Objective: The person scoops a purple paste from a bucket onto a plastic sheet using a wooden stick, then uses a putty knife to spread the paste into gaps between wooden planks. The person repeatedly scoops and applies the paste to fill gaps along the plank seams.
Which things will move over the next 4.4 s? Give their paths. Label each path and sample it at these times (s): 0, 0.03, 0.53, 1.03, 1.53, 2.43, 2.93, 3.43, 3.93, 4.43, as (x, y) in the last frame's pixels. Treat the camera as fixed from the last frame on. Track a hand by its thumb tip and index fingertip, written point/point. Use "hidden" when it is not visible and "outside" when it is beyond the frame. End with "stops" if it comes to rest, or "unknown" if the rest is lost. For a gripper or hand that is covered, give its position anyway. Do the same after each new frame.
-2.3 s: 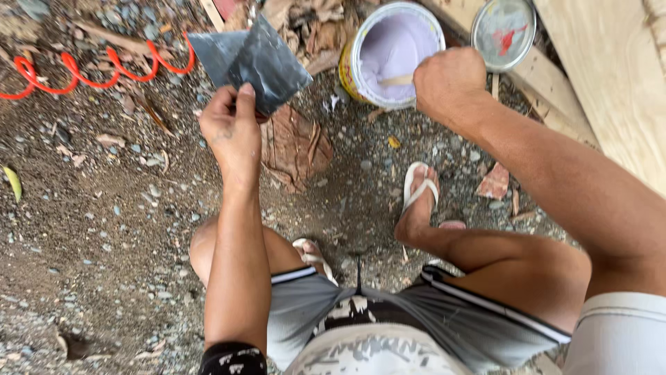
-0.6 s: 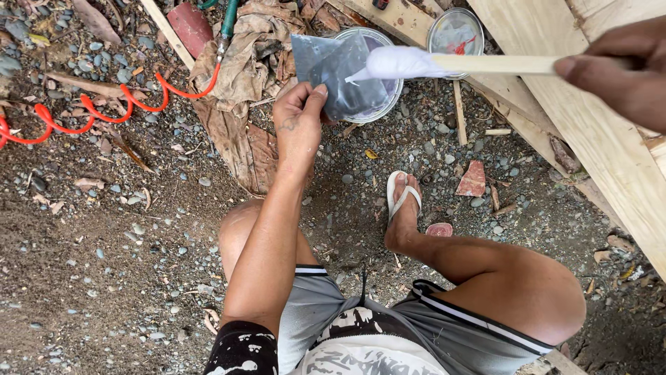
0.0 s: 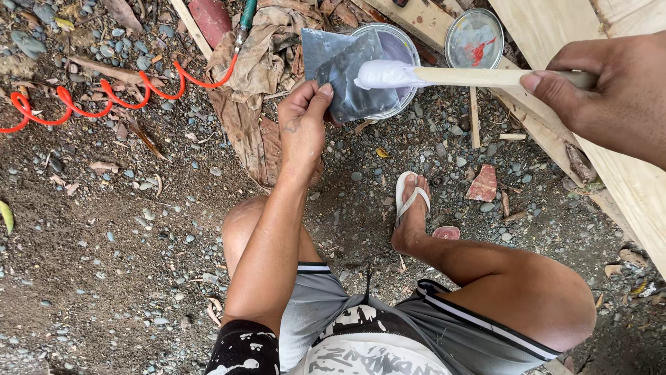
wooden stirring stick: (473, 77) (473, 77) (483, 77) (469, 79) (498, 71) (467, 111) (476, 100) (478, 97) (548, 87) (517, 89)
square metal scraper plate: (356, 77) (355, 78) (350, 80) (353, 80) (350, 79) (348, 76) (342, 74) (341, 72) (342, 70) (314, 78)
dark metal scraper blade: (322, 48) (321, 48) (315, 50) (317, 50) (313, 51) (310, 50) (303, 50) (302, 53) (299, 52) (273, 59)
left hand: (329, 86)/(330, 109) (329, 86)/(329, 109) (324, 86)/(326, 109) (322, 86)/(328, 107) (323, 87)/(325, 110) (322, 84)/(327, 105) (316, 83)/(321, 106) (314, 80)/(321, 100) (311, 81)/(322, 96) (286, 90)/(292, 111)
right hand: (528, 86)/(546, 97) (527, 85)/(545, 96) (543, 83)/(557, 100) (522, 88)/(540, 102) (577, 91)/(601, 91) (524, 117)/(515, 157) (529, 116)/(513, 134) (537, 111)/(520, 130) (597, 98)/(570, 130) (563, 103)/(546, 131)

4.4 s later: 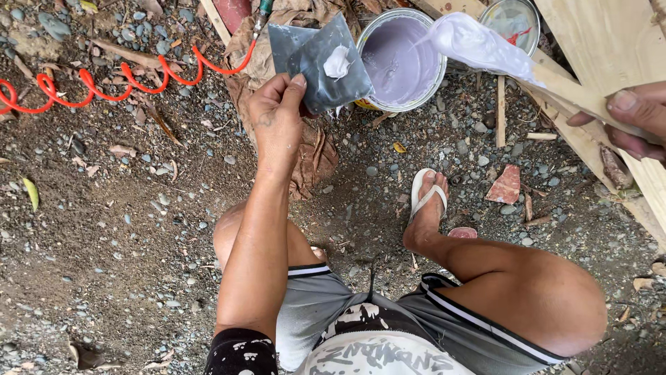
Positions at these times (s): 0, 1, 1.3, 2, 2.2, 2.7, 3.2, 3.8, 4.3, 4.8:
wooden stirring stick: (552, 83) (473, 94) (488, 86) (486, 91) (480, 94) (493, 96) (476, 106) (524, 97) (529, 105) (520, 84)
square metal scraper plate: (330, 65) (371, 83) (373, 81) (371, 79) (372, 79) (371, 78) (380, 91) (387, 99) (386, 91) (386, 96)
dark metal scraper blade: (288, 44) (340, 38) (341, 37) (340, 36) (340, 35) (340, 44) (357, 42) (363, 47) stops
left hand: (300, 77)/(305, 99) (339, 85)/(342, 103) (342, 80)/(345, 100) (343, 75)/(347, 94) (342, 75)/(348, 92) (338, 80)/(343, 99) (343, 92)/(348, 104) (357, 94)/(350, 116) (357, 88)/(359, 106) (357, 92)/(357, 112)
right hand: (604, 100)/(580, 131) (542, 109)/(528, 121) (555, 110)/(552, 94) (593, 123)/(566, 88) (576, 121)/(549, 90) (560, 126)/(552, 123) (537, 121)/(526, 124) (644, 105)/(644, 83) (656, 125)/(661, 105) (633, 120)/(632, 80)

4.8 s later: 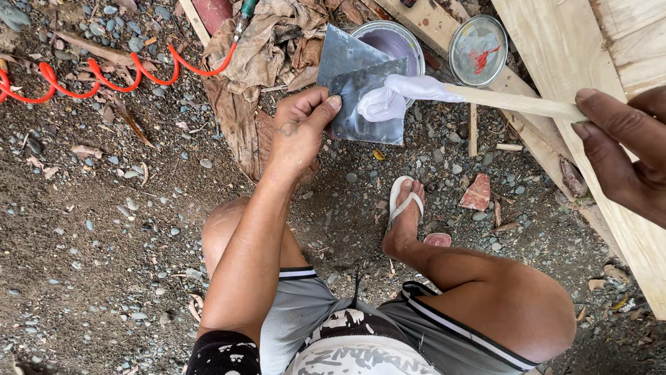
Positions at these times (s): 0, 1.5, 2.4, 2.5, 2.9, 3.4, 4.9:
wooden stirring stick: (491, 98) (425, 76) stops
square metal scraper plate: (367, 104) hidden (557, 200) (554, 201) (523, 193) (464, 158) (400, 176)
dark metal scraper blade: (347, 54) hidden (580, 143) (576, 144) (497, 135) (538, 148) (602, 114)
right hand: (589, 135)/(588, 99) (473, 123)/(467, 105) (524, 186)/(503, 165) (529, 185)/(506, 163) (515, 163)/(500, 154) (550, 164)/(546, 148) (586, 134)/(603, 121)

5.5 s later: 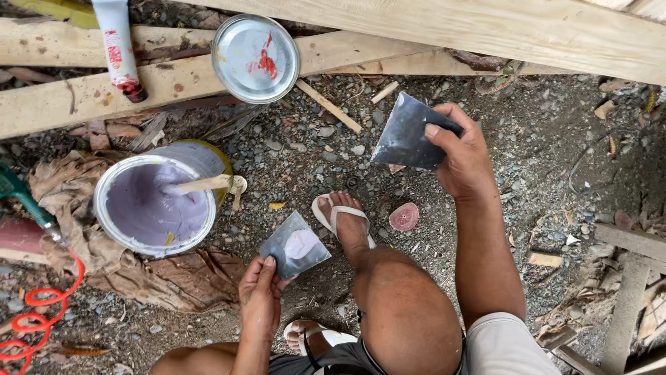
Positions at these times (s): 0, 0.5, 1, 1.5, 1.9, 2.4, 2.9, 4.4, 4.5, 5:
square metal scraper plate: (295, 247) (277, 248) (270, 254) (279, 255) (276, 257) (278, 255) (275, 255) hidden hidden hidden
dark metal scraper blade: (414, 134) (374, 126) (324, 99) (303, 44) (297, 36) (297, 35) (312, 41) hidden hidden hidden
left hand: (267, 259)/(276, 258) (254, 262)/(264, 262) (248, 267)/(258, 267) (257, 270)/(266, 270) stops
right hand: (429, 132)/(429, 119) (382, 127)/(381, 120) (349, 103)/(332, 92) (318, 45)/(314, 37) (307, 29)/(302, 18) (308, 25)/(304, 18) (317, 32)/(311, 23) unknown

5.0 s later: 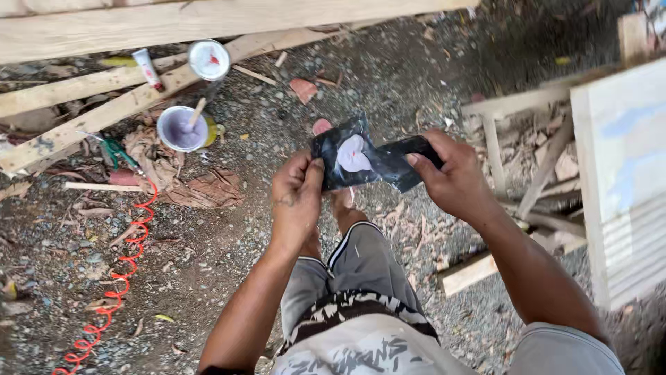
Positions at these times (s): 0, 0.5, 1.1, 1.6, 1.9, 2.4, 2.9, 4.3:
square metal scraper plate: (346, 154) (515, 194) (644, 288) (644, 317) (649, 338) (637, 363) (650, 317) outside
dark metal scraper blade: (406, 161) (577, 222) outside outside outside outside outside outside
left hand: (319, 165)/(329, 164) (498, 186)/(506, 190) (640, 268)/(639, 271) (646, 297)/(644, 305) (653, 318)/(651, 324) (641, 345)/(634, 344) (648, 300)/(642, 304) outside
right hand: (410, 157)/(412, 150) (590, 250)/(582, 235) outside outside outside outside outside outside

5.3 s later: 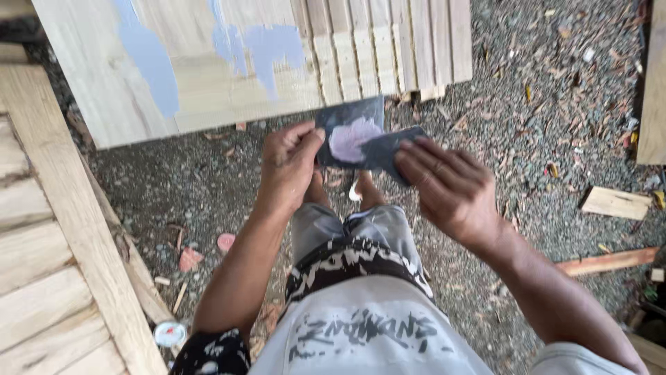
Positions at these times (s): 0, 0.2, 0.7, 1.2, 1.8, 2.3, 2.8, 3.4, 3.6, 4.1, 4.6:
square metal scraper plate: (350, 133) (358, 136) (367, 126) (374, 124) (402, 132) (392, 125) (398, 133) (417, 102) (421, 110) (411, 105) (448, 138)
dark metal scraper blade: (398, 152) (415, 144) (409, 162) (413, 133) (457, 148) (519, 139) (519, 128) (479, 144) (478, 150) (548, 144) (507, 109)
left hand: (321, 130)/(329, 134) (331, 130)/(338, 143) (345, 134)/(341, 158) (345, 122)/(355, 120) (368, 131)/(376, 124) (356, 121)/(367, 116) (369, 118)/(379, 124) (378, 111)/(389, 105) (384, 113)/(396, 106) (373, 99)/(384, 97) (405, 132)/(417, 130)
right hand: (410, 161)/(396, 159) (433, 148)/(432, 140) (421, 162)/(422, 166) (444, 155)/(422, 139) (468, 172)/(454, 156) (537, 154)/(539, 132) (544, 118)/(551, 95) (491, 170)/(496, 155) (489, 174)/(490, 157) (570, 152)/(576, 131) (510, 114)/(513, 67)

